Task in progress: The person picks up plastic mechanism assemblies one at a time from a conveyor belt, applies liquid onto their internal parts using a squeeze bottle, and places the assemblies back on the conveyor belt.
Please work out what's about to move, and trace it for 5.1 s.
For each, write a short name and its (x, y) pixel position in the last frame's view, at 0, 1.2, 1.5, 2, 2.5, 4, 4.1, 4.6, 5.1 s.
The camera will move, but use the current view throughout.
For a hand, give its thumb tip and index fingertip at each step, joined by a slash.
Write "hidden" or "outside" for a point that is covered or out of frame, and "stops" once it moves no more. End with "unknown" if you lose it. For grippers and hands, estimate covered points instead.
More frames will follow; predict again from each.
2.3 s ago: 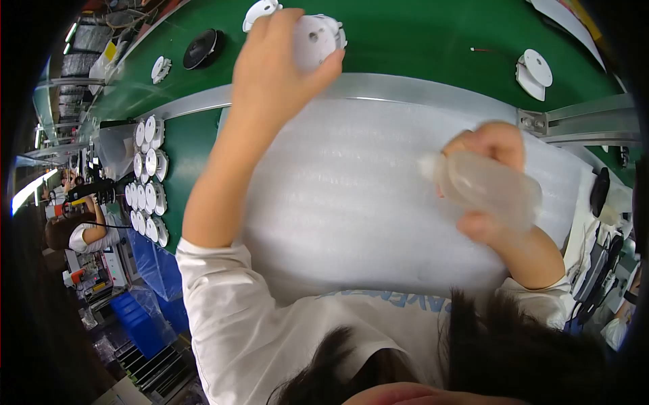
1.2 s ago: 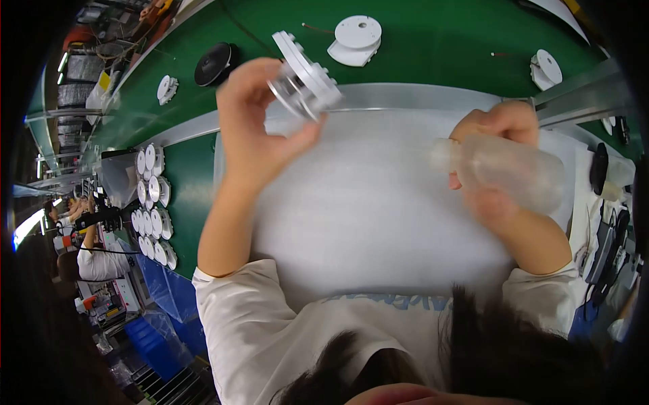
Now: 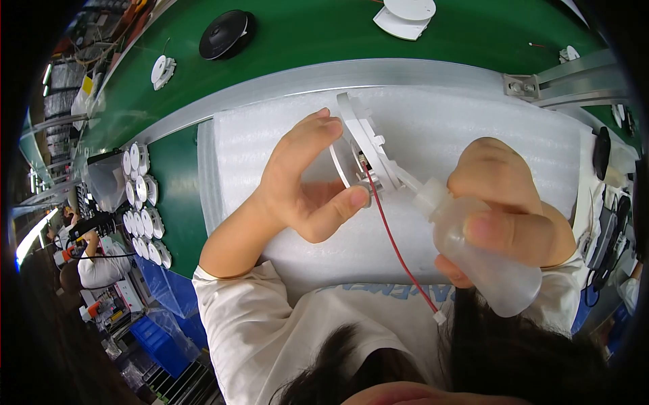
translucent squeeze bottle: (482, 253) (467, 267) (462, 266) (461, 263) (470, 254) (503, 116) (518, 139) (492, 237) (482, 247)
white plastic mechanism assembly: (360, 148) (345, 147) (339, 147) (338, 143) (315, 125) (374, 7) stops
white plastic mechanism assembly: (162, 71) (162, 71) (162, 71) (162, 71) (162, 71) (320, 27) (329, 72) (370, 144) (372, 145)
left hand: (352, 195)/(339, 128) (365, 200)/(314, 117) (364, 209)/(314, 118) (308, 160)/(331, 119) (273, 131)/(323, 87) (334, 57)/(297, 6) (347, 125)/(289, 43) (360, 192)/(364, 135) (361, 193)/(368, 136)
right hand: (430, 250)/(478, 232) (423, 284)/(463, 272) (420, 279)/(460, 268) (421, 277)/(455, 262) (421, 271)/(465, 251) (517, 132)/(458, 78) (528, 155)/(480, 75) (441, 280)/(490, 212) (433, 248)/(472, 225)

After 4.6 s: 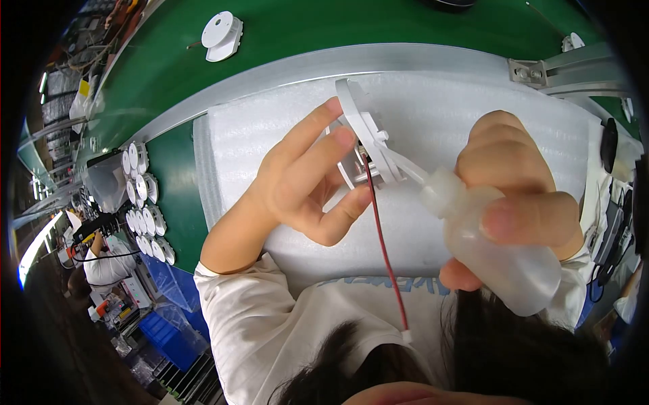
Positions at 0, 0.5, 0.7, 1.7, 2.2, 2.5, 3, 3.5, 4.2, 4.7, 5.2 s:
translucent squeeze bottle: (497, 246) (486, 254) (481, 261) (477, 263) (469, 261) (471, 261) (467, 86) (460, 56) (453, 53) stops
white plastic mechanism assembly: (362, 137) (364, 138) (355, 135) (356, 137) (343, 129) (334, 125) (232, 41) (174, 75) stops
white plastic mechanism assembly: (146, 187) (146, 187) (146, 187) (146, 187) (146, 187) (146, 187) (146, 187) (146, 187) (146, 187) (145, 184) (169, 179)
left hand: (355, 188)/(356, 127) (357, 189)/(359, 129) (348, 180)/(342, 113) (372, 202)/(329, 104) (315, 165)/(322, 93) (286, 153)/(319, 88) (227, 35)/(209, 31) (183, 68)/(158, 82) (146, 173)/(132, 190) (149, 174)/(142, 193) (180, 175)/(162, 183)
right hand: (440, 287)/(496, 221) (433, 251)/(475, 233) (428, 259)/(467, 234) (431, 286)/(476, 258) (429, 263)/(466, 266) (426, 261)/(465, 257) (485, 96)/(436, 89) (471, 35)/(434, 48) (467, 27)/(423, 38) (467, 33)/(429, 42) (466, 34)/(425, 43)

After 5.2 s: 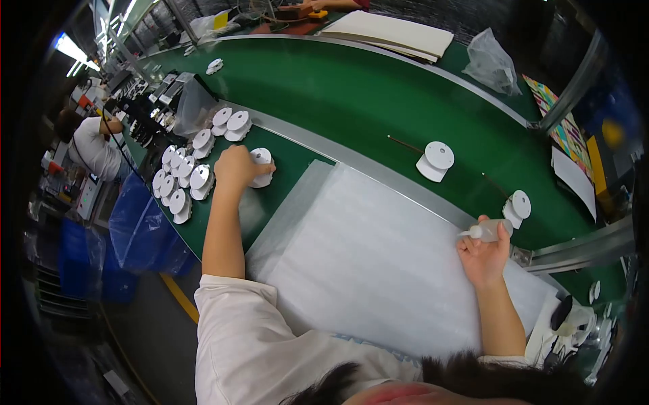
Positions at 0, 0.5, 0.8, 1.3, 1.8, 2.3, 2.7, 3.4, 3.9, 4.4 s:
translucent squeeze bottle: (491, 231) (490, 230) (490, 231) (491, 230) (493, 229) (493, 230) (491, 230) (492, 230) (516, 256) (512, 318)
white plastic mechanism assembly: (260, 167) (269, 179) (269, 178) (271, 179) (269, 181) (273, 174) (277, 174) (272, 164) (386, 160) (454, 231)
left hand: (272, 174)/(246, 162) (269, 197)/(265, 163) (269, 197)/(265, 164) (271, 197)/(266, 164) (278, 186)/(256, 156) (280, 186)/(264, 165) (284, 188)/(268, 162) (278, 178)/(265, 150) (377, 192)/(380, 132) (428, 249)/(454, 227)
right hand: (502, 223)/(484, 219) (500, 223)/(482, 220) (501, 222)/(482, 220) (503, 222)/(484, 220) (503, 222)/(483, 221) (502, 224)/(484, 222) (501, 223)/(484, 222) (503, 222)/(485, 221) (523, 253)/(509, 235) (481, 332)/(519, 303)

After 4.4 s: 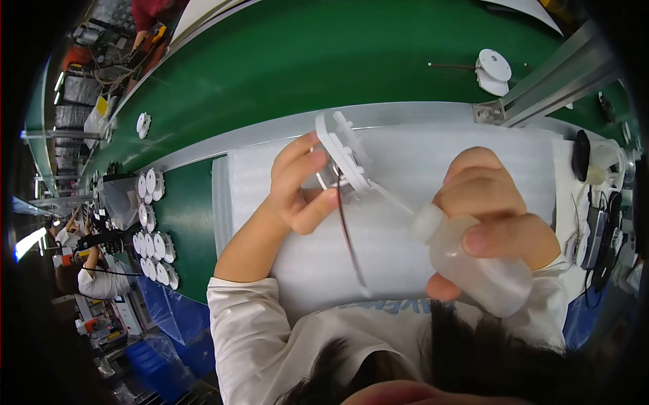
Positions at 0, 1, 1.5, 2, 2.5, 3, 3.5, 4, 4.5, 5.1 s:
translucent squeeze bottle: (477, 263) (440, 248) (434, 255) (431, 259) (429, 251) (431, 254) (415, 116) (418, 109) stops
white plastic mechanism assembly: (342, 154) (356, 160) (351, 163) (351, 165) (344, 166) (334, 157) (284, 70) (419, 63) stops
white plastic mechanism assembly: (143, 125) (143, 125) (143, 125) (143, 125) (143, 125) (143, 125) (143, 125) (143, 125) (201, 93) (225, 92)
left hand: (332, 191)/(327, 155) (349, 193)/(354, 183) (364, 190)/(337, 166) (365, 204)/(321, 139) (356, 210)/(322, 142) (313, 173)/(330, 141) (301, 78)/(270, 61) (207, 94)/(190, 93) (204, 96)/(182, 103) (227, 88)/(205, 97)
right hand: (432, 294)/(471, 246) (408, 254)/(426, 222) (398, 257)/(425, 240) (403, 269)/(430, 255) (399, 248)/(423, 239) (405, 232)/(419, 244) (413, 114)/(390, 119) (424, 93)/(401, 105) stops

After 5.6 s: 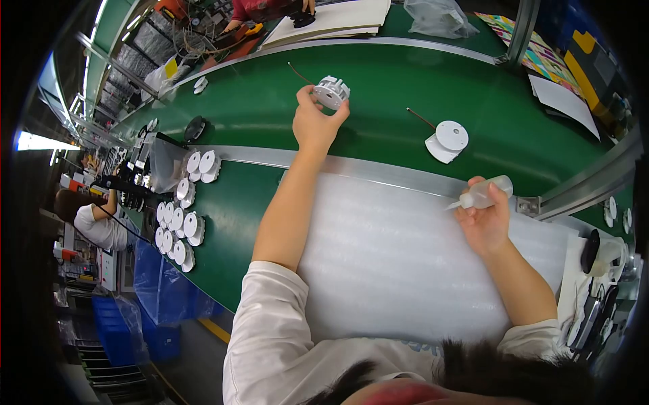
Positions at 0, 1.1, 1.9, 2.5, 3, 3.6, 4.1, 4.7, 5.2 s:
translucent squeeze bottle: (486, 192) (486, 192) (516, 276) (511, 280) (510, 286) (509, 284) (505, 272) (500, 271) (501, 203)
white plastic mechanism assembly: (331, 93) (341, 96) (471, 195) (469, 200) (477, 192) (467, 193) (467, 187) (474, 177) (422, 132)
left hand: (348, 106)/(312, 90) (355, 110)/(322, 89) (428, 222)/(440, 191) (430, 220)/(444, 204) (450, 224)/(463, 182) (444, 234)/(435, 169) (451, 226)/(433, 165) (449, 186)/(445, 157) (415, 130)/(392, 115)
right hand: (493, 185)/(474, 185) (494, 184)/(473, 184) (478, 301)/(522, 255) (475, 280)/(507, 260) (475, 289)/(507, 269) (472, 291)/(506, 270) (472, 274)/(501, 256) (470, 274)/(502, 254) (503, 214)/(488, 194)

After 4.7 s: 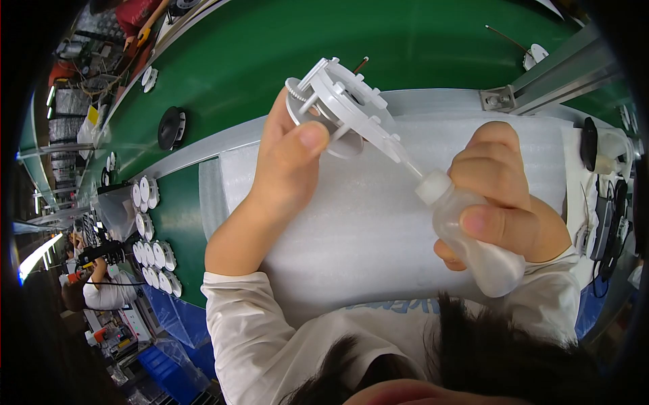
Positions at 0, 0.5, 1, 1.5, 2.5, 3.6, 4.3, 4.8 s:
translucent squeeze bottle: (475, 236) (457, 116) (433, 82) (432, 82) (439, 82) (434, 88) (435, 90) (506, 275)
white plastic mechanism assembly: (340, 109) (287, 60) (268, 81) stops
white plastic mechanism assembly: (149, 79) (149, 79) (149, 79) (149, 79) (149, 79) (195, 53) (208, 73) (340, 146)
left hand: (327, 131)/(343, 75) (294, 58)/(276, 51) (307, 58)/(264, 53) (305, 63)/(281, 66) (190, 48)/(170, 53) (207, 56)/(177, 59) (230, 83)/(201, 77) (340, 181)/(335, 123)
right hand: (432, 236)/(468, 221) (463, 135)/(431, 107) (446, 60)/(410, 73) (443, 58)/(408, 70) (453, 59)/(418, 71) (449, 69)/(414, 81) (442, 74)/(409, 85) (461, 315)/(516, 247)

